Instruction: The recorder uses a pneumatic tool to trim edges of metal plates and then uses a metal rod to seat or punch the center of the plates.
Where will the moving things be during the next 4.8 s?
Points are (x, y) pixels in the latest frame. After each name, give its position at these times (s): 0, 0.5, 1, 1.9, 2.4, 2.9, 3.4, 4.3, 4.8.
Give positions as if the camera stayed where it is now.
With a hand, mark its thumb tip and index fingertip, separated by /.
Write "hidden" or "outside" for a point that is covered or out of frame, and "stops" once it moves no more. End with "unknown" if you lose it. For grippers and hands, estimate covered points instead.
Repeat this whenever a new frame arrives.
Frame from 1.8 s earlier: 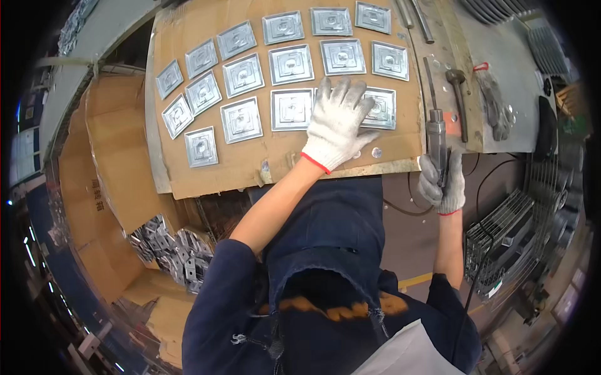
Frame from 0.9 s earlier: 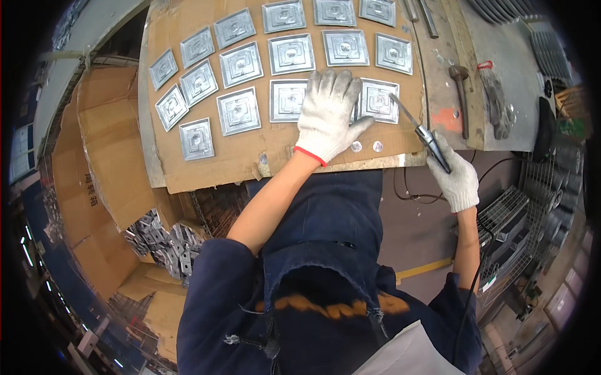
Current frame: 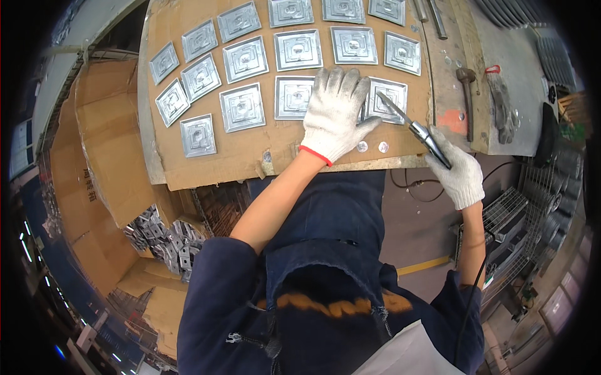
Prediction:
pneumatic filing tool: (421, 133) (430, 153) (429, 150) (411, 141) (404, 130) (402, 127) (390, 129) (404, 149) (391, 148)
left hand: (375, 121)/(368, 83) (373, 121)/(367, 83) (372, 121)/(366, 83) (339, 118)/(341, 76) unknown
right hand: (428, 157)/(432, 127) (435, 180)/(442, 151) (436, 177)/(441, 147) (418, 168)/(424, 137) (416, 156)/(415, 126) (414, 154)/(413, 122) (404, 154)/(399, 121) (417, 174)/(416, 143) (406, 174)/(404, 142)

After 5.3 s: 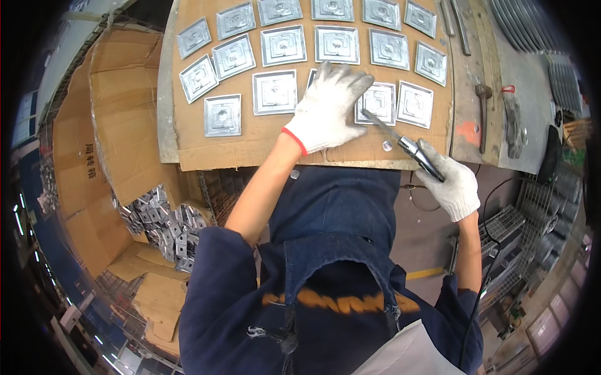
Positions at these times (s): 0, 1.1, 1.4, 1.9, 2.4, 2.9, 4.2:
pneumatic filing tool: (409, 147) (392, 123) (390, 122) (371, 122) (391, 141) (389, 140) (347, 113)
left hand: (361, 122)/(367, 76) (323, 127)/(322, 80) (324, 128)/(323, 80) (324, 127)/(321, 78) (325, 127)/(322, 78) (323, 127)/(320, 78) (275, 121)/(254, 78)
right hand: (421, 174)/(422, 143) (408, 150)/(403, 118) (407, 149)/(402, 117) (390, 147)/(383, 116) (406, 167)/(400, 135) (406, 168)/(401, 136) (367, 140)/(364, 105)

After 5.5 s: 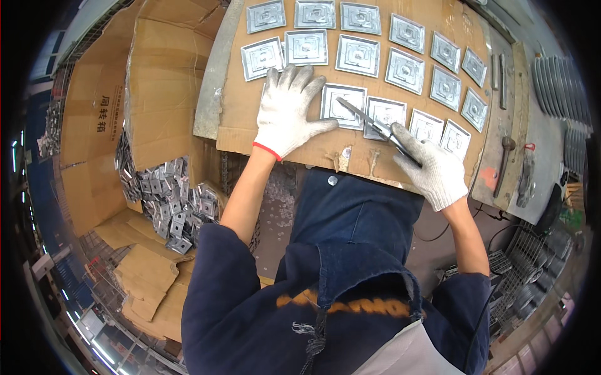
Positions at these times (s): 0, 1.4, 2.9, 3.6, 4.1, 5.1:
pneumatic filing tool: (384, 131) (379, 148) (344, 122) (332, 127) (344, 136) (340, 143)
left hand: (330, 123)/(321, 79) (324, 130)/(321, 81) (294, 133)/(279, 89) (292, 135)/(276, 94) (292, 134)/(277, 95) (298, 133)/(278, 94)
right hand: (400, 160)/(397, 129) (395, 178)/(391, 148) (365, 153)/(359, 122) (355, 154)/(347, 126) (368, 164)/(357, 136) (364, 172)/(352, 146)

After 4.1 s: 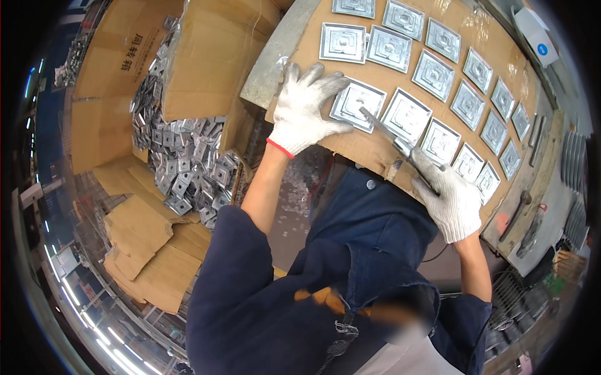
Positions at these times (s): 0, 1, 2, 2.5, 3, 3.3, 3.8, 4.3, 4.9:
pneumatic filing tool: (403, 147) (396, 153) (413, 104) (399, 75) (387, 77) (379, 74) (388, 90) (393, 98) (371, 92)
left hand: (347, 127)/(345, 83) (353, 128)/(347, 83) (334, 53)/(310, 24) (336, 58)/(321, 33) (336, 60)/(323, 35) (336, 60)/(323, 35) (336, 58)/(323, 35) (336, 60)/(324, 35) (324, 50)/(324, 37)
right hand: (416, 181)/(415, 152) (410, 187)/(407, 159) (429, 148)/(433, 115) (408, 99)/(408, 75) (399, 105)/(396, 81) (392, 106)/(388, 80) (402, 123)/(400, 96) (406, 130)/(405, 105) (383, 125)/(381, 98)

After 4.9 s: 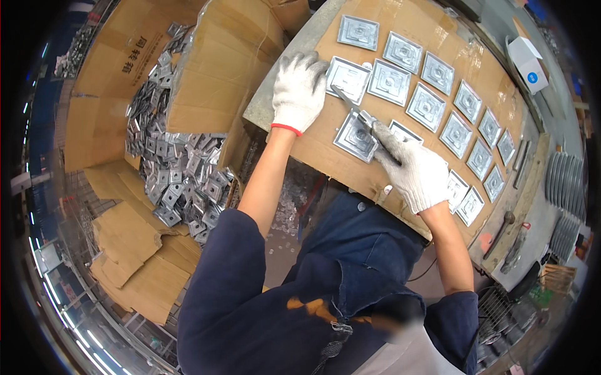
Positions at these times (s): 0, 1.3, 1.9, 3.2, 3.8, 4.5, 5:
pneumatic filing tool: (367, 122) (435, 126) (425, 128) (424, 144) (407, 136) (445, 141) (451, 144)
left hand: (324, 78)/(326, 65) (375, 95)/(368, 62) (376, 99)/(369, 64) (377, 99)/(371, 65) (367, 83)/(372, 66) (413, 110)/(407, 73) (411, 112)/(408, 80)
right hand: (376, 154)/(376, 129) (435, 150)/(446, 126) (427, 154)/(437, 131) (427, 175)/(437, 145) (411, 168)/(420, 139) (447, 169)/(457, 143) (450, 170)/(461, 147)

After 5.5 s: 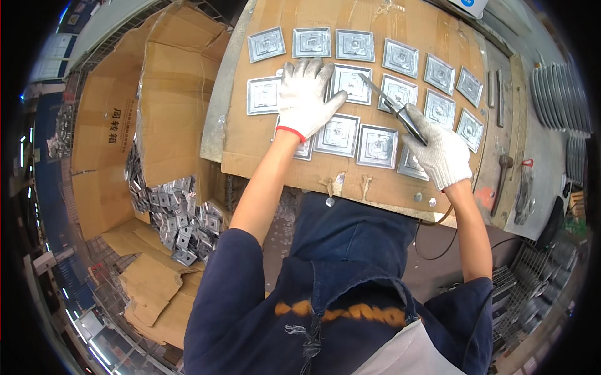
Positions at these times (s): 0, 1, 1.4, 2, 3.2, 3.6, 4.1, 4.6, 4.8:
pneumatic filing tool: (399, 112) (392, 125) (380, 121) (434, 128) (427, 130) (427, 130) (433, 148) (420, 142) (420, 141)
left hand: (342, 96)/(329, 67) (332, 85)/(330, 68) (330, 85)/(330, 68) (357, 91)/(351, 64) (386, 105)/(380, 73) (385, 104)/(383, 73) (385, 104)/(384, 75) (380, 95)/(383, 75) (380, 96)/(383, 75)
right hand: (407, 138)/(411, 111) (404, 156)/(406, 126) (395, 151)/(393, 119) (437, 159)/(444, 130) (434, 161)/(440, 133) (435, 162)/(440, 133) (438, 178)/(447, 152) (430, 174)/(433, 145) (432, 172)/(436, 142)

